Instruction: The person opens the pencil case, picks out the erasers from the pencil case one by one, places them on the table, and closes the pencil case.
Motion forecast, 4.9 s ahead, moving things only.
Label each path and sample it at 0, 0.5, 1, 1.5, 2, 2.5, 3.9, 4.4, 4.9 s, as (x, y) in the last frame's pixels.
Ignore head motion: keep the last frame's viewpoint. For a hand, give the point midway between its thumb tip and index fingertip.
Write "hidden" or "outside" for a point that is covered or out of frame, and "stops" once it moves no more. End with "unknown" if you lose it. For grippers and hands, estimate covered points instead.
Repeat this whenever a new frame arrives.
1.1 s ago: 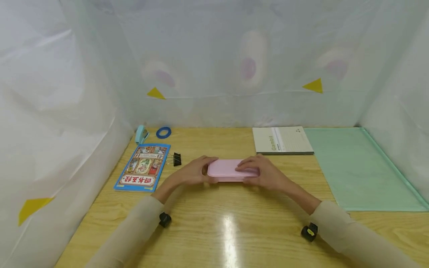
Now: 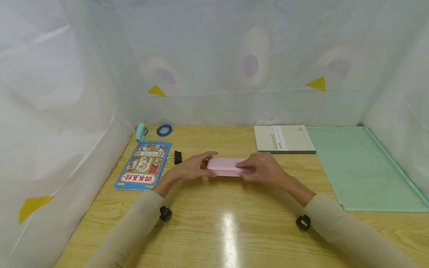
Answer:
pink pencil case: (232, 167) (232, 167) (240, 170) (240, 170) (239, 162) stops
dark blue eraser: hidden hidden hidden (251, 167) (251, 167) (251, 167) (251, 166) (268, 154) (278, 159)
right hand: (241, 171) (242, 170) (260, 165) (267, 157) (267, 141) (268, 142) (253, 167) (271, 155) (281, 160)

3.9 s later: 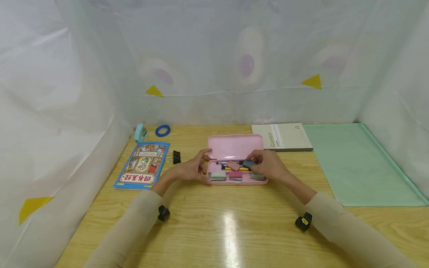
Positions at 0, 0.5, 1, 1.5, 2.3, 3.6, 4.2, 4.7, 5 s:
dark blue eraser: (249, 164) (266, 152) (275, 157) stops
dusty pink eraser: (233, 165) (233, 165) (233, 165) (233, 165) (233, 165) (269, 155) (295, 158) stops
right hand: (250, 165) (268, 153) (278, 157) (273, 151) (236, 165) (269, 153) (295, 156) (280, 156) (263, 166)

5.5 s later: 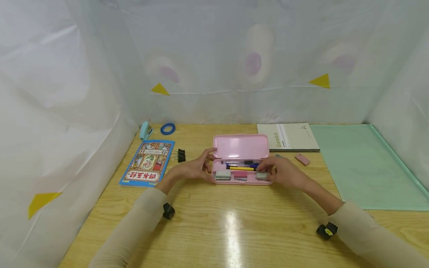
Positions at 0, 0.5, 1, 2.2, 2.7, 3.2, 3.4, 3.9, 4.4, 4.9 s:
pale green eraser: (262, 174) (263, 174) (277, 162) hidden hidden hidden hidden hidden hidden (280, 168)
pale green eraser: hidden hidden (262, 177) (262, 177) (261, 177) (261, 179) (261, 179) (261, 179) (279, 166) (298, 168)
right hand: (263, 174) (265, 175) (279, 163) (273, 168) (265, 178) (263, 180) (263, 179) (264, 178) (283, 163) (301, 166)

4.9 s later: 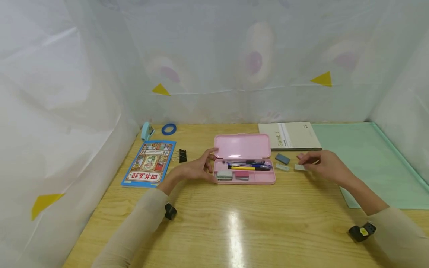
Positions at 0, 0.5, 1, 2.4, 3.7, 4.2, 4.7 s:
bright pink eraser: (242, 173) (242, 173) (242, 173) (250, 171) (285, 177) hidden hidden
right hand: (303, 165) (302, 163) (279, 164) (254, 172) (283, 173) (259, 176) (248, 182)

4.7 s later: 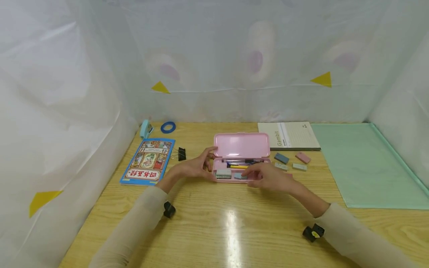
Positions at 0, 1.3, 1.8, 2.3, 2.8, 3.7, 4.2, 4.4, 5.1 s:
light blue eraser: (240, 176) (240, 177) (255, 172) (299, 175) (305, 179) stops
white eraser: (223, 172) (223, 172) (223, 172) (223, 172) (223, 172) (223, 172) (223, 172) (224, 172) (243, 169)
right hand: (247, 181) (243, 176) (260, 170) (302, 172) (308, 175) (263, 165) (232, 169) (228, 172) (247, 171)

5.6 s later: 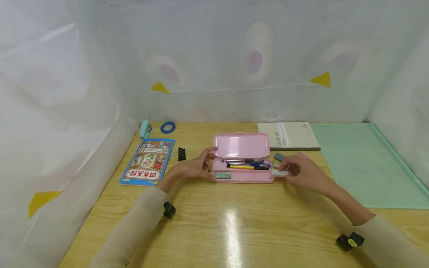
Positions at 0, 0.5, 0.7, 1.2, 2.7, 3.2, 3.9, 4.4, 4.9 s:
white eraser: (280, 173) (287, 184) (285, 185) hidden (287, 187) stops
green patterned eraser: (223, 176) (223, 176) (223, 176) (223, 176) (221, 177) (224, 175) (284, 171) (309, 186) (309, 186)
right hand: (284, 174) (292, 184) (291, 183) (266, 177) (228, 177) (231, 173) (290, 170) (316, 182) (314, 179)

